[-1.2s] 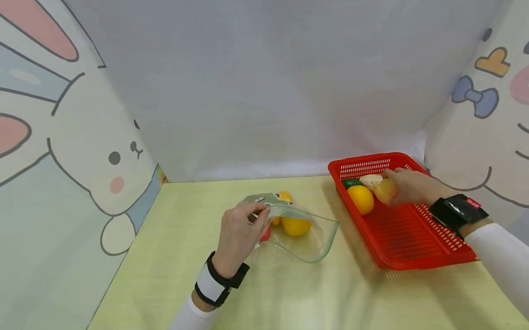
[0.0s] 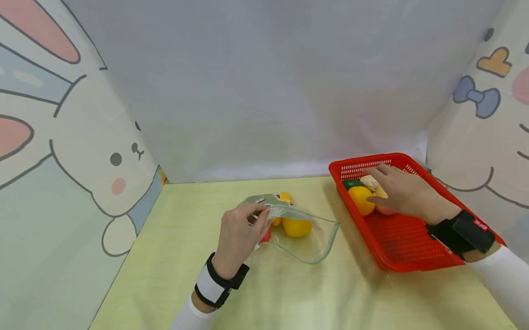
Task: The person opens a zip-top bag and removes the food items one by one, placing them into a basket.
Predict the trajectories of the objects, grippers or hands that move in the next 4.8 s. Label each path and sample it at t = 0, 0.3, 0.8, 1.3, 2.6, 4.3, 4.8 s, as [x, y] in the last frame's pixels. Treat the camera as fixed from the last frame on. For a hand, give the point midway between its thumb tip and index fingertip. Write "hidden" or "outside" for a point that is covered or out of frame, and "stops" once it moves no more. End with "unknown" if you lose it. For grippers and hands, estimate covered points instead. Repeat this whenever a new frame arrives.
oval yellow lemon: [297, 225] [297, 225] [297, 225] hidden [289, 234] hidden [418, 217]
right hand: [370, 188] [348, 205] [295, 247] [286, 231] [292, 235] unknown

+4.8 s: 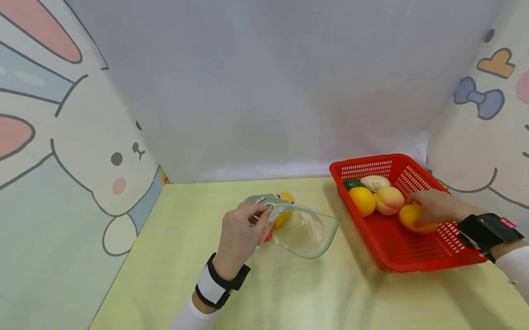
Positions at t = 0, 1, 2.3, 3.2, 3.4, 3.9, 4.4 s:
clear zip-top bag with green print: [292, 225] [290, 226] [280, 223] [289, 224] stops
round red fruit: [267, 235] [267, 235] hidden [331, 245] [360, 231] [383, 215] [377, 227]
right hand: [412, 215] [301, 245] unknown

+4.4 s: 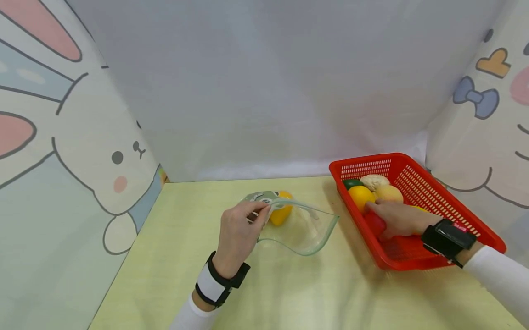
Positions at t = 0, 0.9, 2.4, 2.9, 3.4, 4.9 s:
clear zip-top bag with green print: [291, 223] [290, 222] [280, 210] [280, 208] [283, 211] [287, 217]
long yellow mango: [281, 209] [281, 209] hidden hidden hidden [401, 245]
right hand: [374, 228] [314, 218] unknown

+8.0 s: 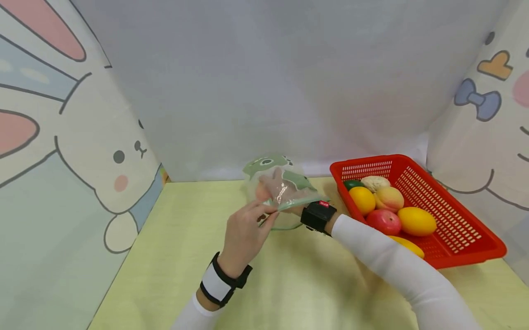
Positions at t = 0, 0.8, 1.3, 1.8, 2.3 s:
clear zip-top bag with green print: [282, 191] [295, 194] [294, 200] stops
red-yellow apple: hidden [289, 227] [349, 228] [427, 225] [430, 239]
left hand: [282, 213] [271, 210] [271, 212] [271, 219] [271, 220]

